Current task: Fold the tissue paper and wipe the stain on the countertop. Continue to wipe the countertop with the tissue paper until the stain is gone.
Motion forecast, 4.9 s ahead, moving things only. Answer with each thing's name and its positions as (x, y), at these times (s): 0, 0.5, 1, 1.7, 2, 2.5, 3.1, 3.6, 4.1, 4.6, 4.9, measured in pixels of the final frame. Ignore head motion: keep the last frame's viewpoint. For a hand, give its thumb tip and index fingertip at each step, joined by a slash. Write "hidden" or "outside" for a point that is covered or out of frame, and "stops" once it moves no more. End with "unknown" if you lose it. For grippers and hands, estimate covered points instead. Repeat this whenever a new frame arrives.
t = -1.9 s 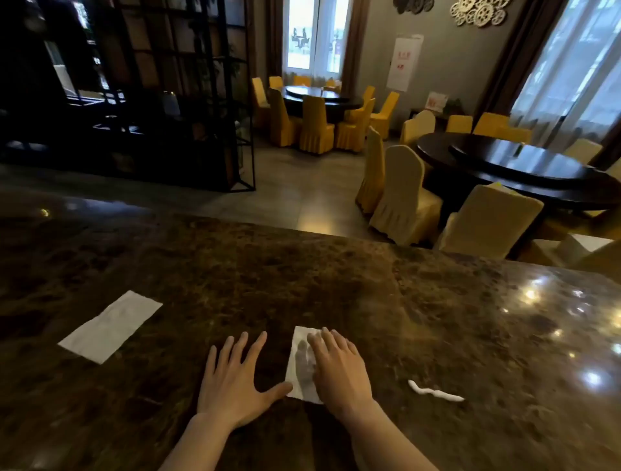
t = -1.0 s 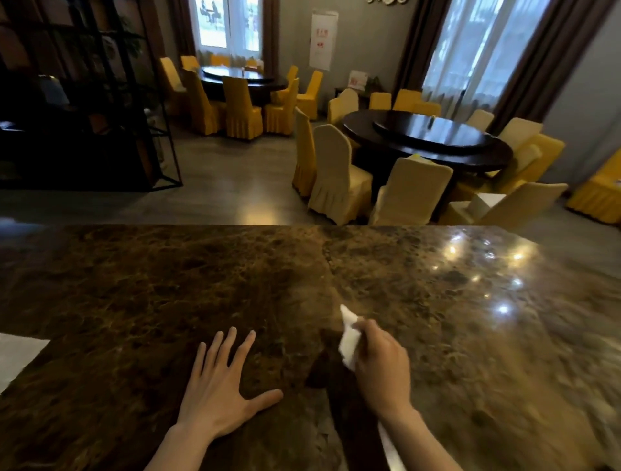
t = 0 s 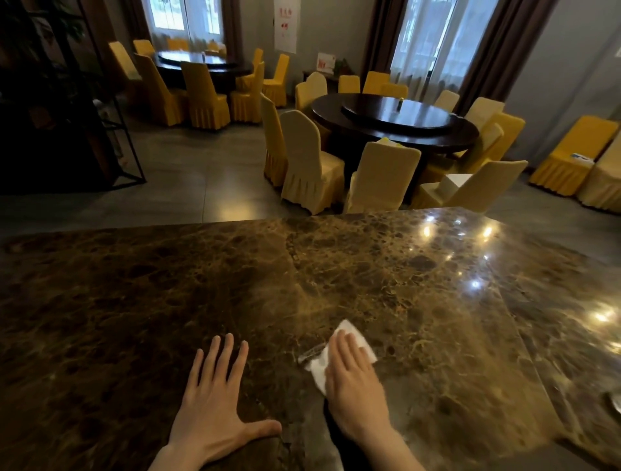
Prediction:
white tissue paper: (338, 354) (331, 359) (364, 351) (368, 340) (363, 347) (343, 370) (349, 351) (408, 341) (409, 329) (388, 333) (417, 333)
right hand: (328, 364)/(335, 331) (326, 377)/(330, 341) (350, 369)/(348, 368) (373, 372)/(361, 352) (369, 375)/(355, 361) (351, 383)/(346, 386) (350, 364)/(345, 368) (414, 353)/(406, 355) (417, 340)/(411, 333) (397, 337)/(388, 315) (435, 340)/(420, 330)

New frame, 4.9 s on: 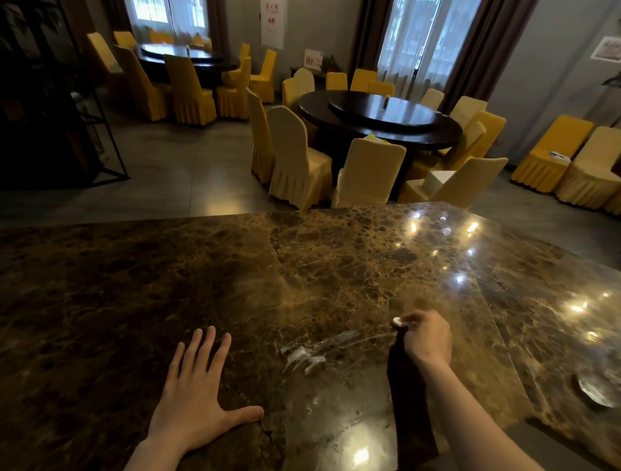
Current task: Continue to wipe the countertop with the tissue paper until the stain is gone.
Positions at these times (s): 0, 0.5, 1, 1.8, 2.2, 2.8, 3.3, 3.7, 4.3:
white tissue paper: (398, 322) (353, 325) (354, 327) (372, 320) (371, 317) (332, 327) (320, 336) (322, 334) (274, 329)
right hand: (415, 329)/(401, 320) (359, 333)/(350, 332) (366, 338)/(357, 335) (378, 329)/(368, 327) (378, 326)/(371, 326) (339, 341)/(332, 341) (328, 349)/(321, 353) (328, 346)/(323, 352) (279, 327)/(276, 331)

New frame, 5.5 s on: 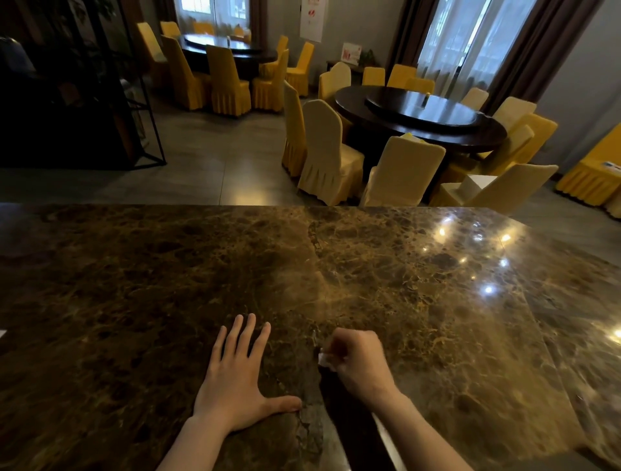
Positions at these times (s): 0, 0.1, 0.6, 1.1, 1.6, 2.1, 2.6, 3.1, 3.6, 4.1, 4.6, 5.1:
white tissue paper: (324, 359) (350, 346) (341, 357) (338, 352) (323, 356) (361, 340) (345, 364) (343, 367) (338, 347) (355, 344) (318, 321) (375, 326)
right hand: (327, 357)/(328, 356) (354, 352)/(355, 349) (356, 362)/(349, 352) (344, 347)/(338, 345) (333, 367)/(325, 369) (367, 342)/(367, 335) (350, 356)/(346, 362) (348, 374)/(347, 376) (344, 352)/(346, 359) (359, 348)/(364, 357) (327, 322)/(321, 321) (375, 325)/(383, 334)

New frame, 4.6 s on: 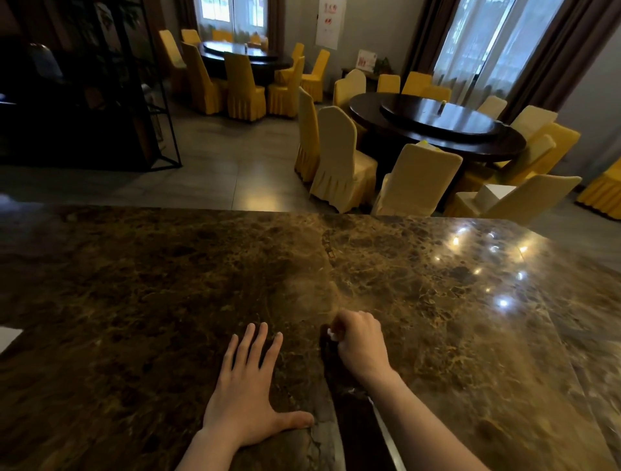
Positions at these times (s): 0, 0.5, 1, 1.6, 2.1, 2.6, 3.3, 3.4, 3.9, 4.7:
white tissue paper: (332, 333) (391, 342) (411, 378) (372, 388) (335, 387) (371, 376) (362, 364) (331, 371) (367, 337) (378, 384)
right hand: (341, 335)/(335, 334) (391, 340)/(400, 351) (409, 378)/(424, 391) (375, 383)/(383, 395) (336, 389)/(343, 395) (371, 379)/(378, 390) (361, 363)/(368, 372) (333, 372)/(341, 380) (367, 338)/(372, 343) (381, 389)/(394, 399)

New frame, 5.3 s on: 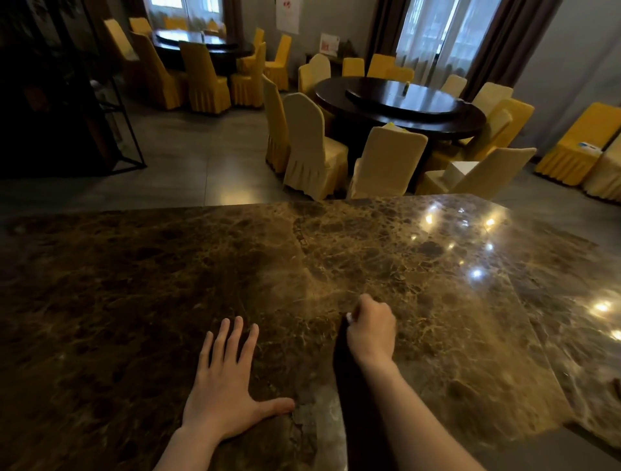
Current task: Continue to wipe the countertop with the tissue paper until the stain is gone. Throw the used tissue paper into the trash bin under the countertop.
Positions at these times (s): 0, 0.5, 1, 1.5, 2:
white tissue paper: (349, 318) (306, 335) (342, 364) (376, 380) outside
left hand: (294, 399)/(251, 320) (293, 399)/(252, 319) (294, 398)/(251, 318) (294, 400)/(252, 321) (304, 406)/(263, 341)
right hand: (354, 313)/(358, 316) (308, 337)/(312, 345) (344, 371)/(355, 380) (386, 377)/(395, 386) outside

